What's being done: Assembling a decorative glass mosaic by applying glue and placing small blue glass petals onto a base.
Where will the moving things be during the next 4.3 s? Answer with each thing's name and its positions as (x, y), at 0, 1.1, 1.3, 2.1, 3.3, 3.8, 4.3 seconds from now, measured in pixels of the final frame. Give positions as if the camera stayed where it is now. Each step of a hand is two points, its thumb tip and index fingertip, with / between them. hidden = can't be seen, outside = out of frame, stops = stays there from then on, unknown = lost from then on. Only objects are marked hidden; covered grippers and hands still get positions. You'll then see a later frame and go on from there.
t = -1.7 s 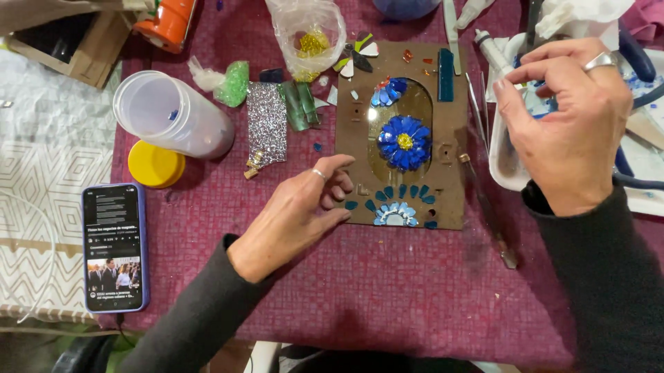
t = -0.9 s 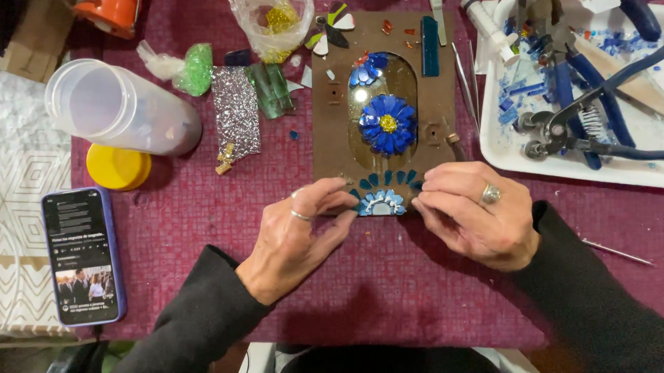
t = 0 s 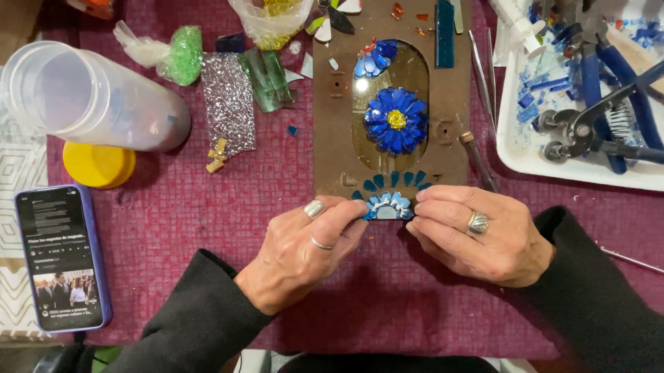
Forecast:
left hand: (361, 216)/(356, 200) (355, 233)/(346, 199) (352, 233)/(347, 196) (353, 231)/(352, 199) (354, 231)/(350, 201) (355, 230)/(351, 197) (336, 190)/(336, 141)
right hand: (412, 223)/(419, 218) (398, 248)/(381, 228) (402, 249)/(395, 233) (394, 252)/(389, 236) (398, 256)/(398, 240) (401, 254)/(402, 240) (433, 217)/(448, 223)

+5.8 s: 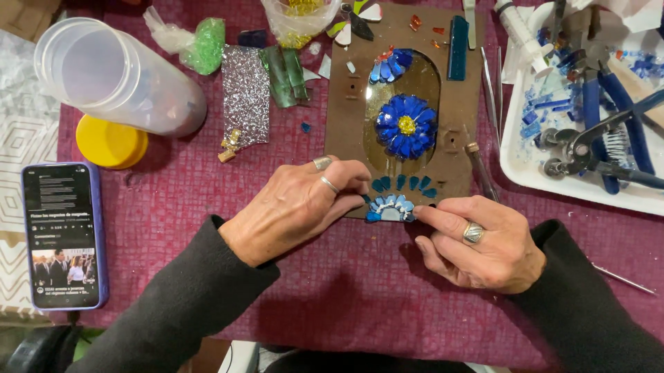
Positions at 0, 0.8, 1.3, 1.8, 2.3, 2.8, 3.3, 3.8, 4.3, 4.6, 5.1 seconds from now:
teal glass petal: (366, 199) (372, 211) (369, 212) (368, 213) (368, 212) (368, 212) (369, 213) (370, 213) (380, 212) stops
left hand: (362, 204)/(361, 174) (366, 210)/(372, 158) (351, 203)/(362, 161) (350, 206)/(364, 166) (350, 204)/(363, 160) (352, 203)/(365, 165) (352, 205)/(367, 167) (351, 202)/(364, 166) (369, 190)/(373, 141) (374, 188)/(381, 141) (374, 189)/(386, 145)
right hand: (422, 231)/(435, 232) (405, 244)/(412, 238) (410, 253)/(424, 252) (410, 252)/(421, 249) (412, 250)/(421, 245) (412, 251)/(413, 240) (410, 255)/(421, 252) (412, 252)/(412, 239) (440, 218)/(457, 227) (437, 221)/(453, 228) (435, 223)/(447, 226)

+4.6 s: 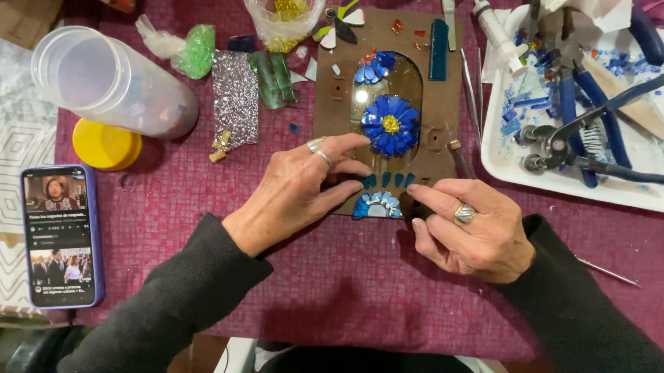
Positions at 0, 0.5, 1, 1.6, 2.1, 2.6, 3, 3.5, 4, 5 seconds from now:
white plastic glue syringe: (498, 37) (498, 37) (498, 37) (498, 37) (498, 37) (498, 37) (498, 37) (498, 37) outside (414, 148)
teal glass petal: (365, 183) (367, 184) (368, 180) (374, 188) (375, 197) (367, 163) (354, 145) (369, 159) (371, 157) (358, 147)
left hand: (358, 185)/(363, 139) (359, 186)/(367, 143) (361, 188)/(365, 141) (364, 187)/(357, 125) (365, 197)/(369, 130) (358, 167)/(347, 100) (344, 148)/(324, 94) (356, 157)/(344, 105) (359, 163)/(349, 107) (350, 155)/(331, 107)
right hand: (420, 216)/(435, 222) (418, 218)/(429, 220) (416, 220)/(428, 223) (407, 227)/(415, 223) (403, 231)/(412, 231) (519, 115)/(527, 108) (508, 44)/(542, 11) (491, 41)/(539, 39) (507, 27)/(529, 21) (537, 59)/(450, 107)

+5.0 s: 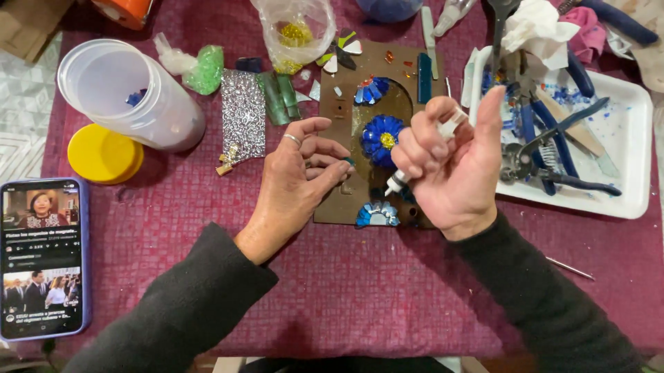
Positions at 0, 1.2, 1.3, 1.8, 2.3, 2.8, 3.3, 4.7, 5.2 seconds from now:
white plastic glue syringe: (427, 151) (392, 172) (393, 172) (396, 173) (396, 176) (407, 171) (401, 178) (462, 97) (462, 97)
teal glass petal: (350, 162) (349, 164) (349, 163) (348, 164) (347, 165) (347, 165) (348, 164) (351, 172) (361, 185)
left hand: (346, 167)/(329, 125) (343, 167)/(325, 123) (343, 167)/(326, 124) (342, 167)/(324, 125) (342, 167)/(324, 124) (341, 167)/(323, 124) (341, 167)/(325, 125) (345, 174)/(336, 121) (353, 183)/(344, 119)
right hand: (502, 92)/(441, 124) (426, 131)/(397, 139) (426, 131)/(396, 137) (430, 130)/(402, 141) (427, 131)/(398, 136) (439, 123)/(412, 133) (430, 133)/(404, 137) (437, 159)/(433, 146) (442, 153)/(435, 124)

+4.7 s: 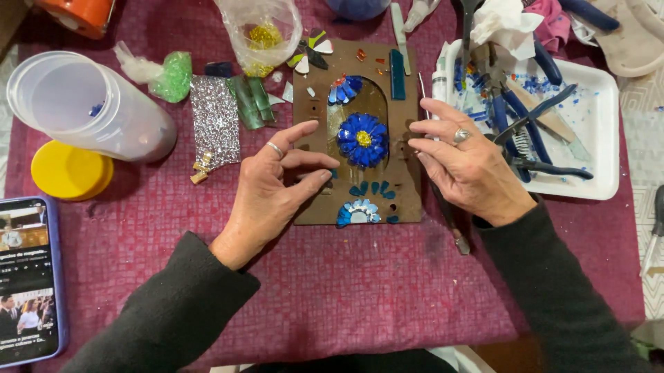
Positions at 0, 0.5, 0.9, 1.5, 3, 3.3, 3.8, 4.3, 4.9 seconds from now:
teal glass petal: (333, 173) (343, 186) (352, 205) (354, 211) (352, 212) (349, 211) stops
left hand: (327, 176)/(315, 123) (335, 185)/(322, 121) (346, 203)/(349, 137) (348, 210)/(356, 146) (345, 212)/(354, 142) (343, 203)/(354, 145) (333, 192)/(339, 128) (305, 152)/(295, 102) (307, 159)/(293, 102)
right hand: (418, 156)/(413, 142) (424, 149)/(414, 120) (412, 197)/(398, 171) (396, 246)/(401, 237) (380, 250)/(398, 244) (380, 253)/(395, 243) (394, 242)/(414, 240) (428, 188)/(444, 193) (390, 178)/(385, 163)

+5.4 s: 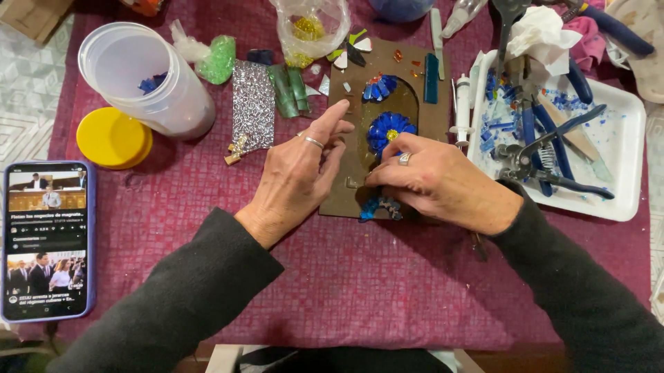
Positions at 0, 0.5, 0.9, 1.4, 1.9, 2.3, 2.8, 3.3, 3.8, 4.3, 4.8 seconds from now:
teal glass petal: hidden hidden hidden (388, 169) (384, 171) hidden hidden hidden (374, 165) (381, 187) (401, 193)
left hand: (338, 148)/(340, 98) (340, 148)/(343, 98) (342, 147)/(344, 98) (360, 179)/(380, 138) (357, 180)/(377, 135) (358, 176)/(364, 135) (339, 151)/(341, 119) (340, 151)/(346, 119) (367, 174)/(369, 150) (377, 191)/(373, 164) (346, 181)/(369, 131)
right hand: (392, 192)/(369, 183) (395, 190)/(371, 184) (412, 159)/(397, 148) (414, 189)/(408, 177) (405, 189)/(390, 172) (385, 181)/(378, 168) (370, 179)/(368, 163) (372, 177)/(365, 167) (383, 166)/(384, 154) (386, 191)/(394, 178) (408, 196)/(412, 189)

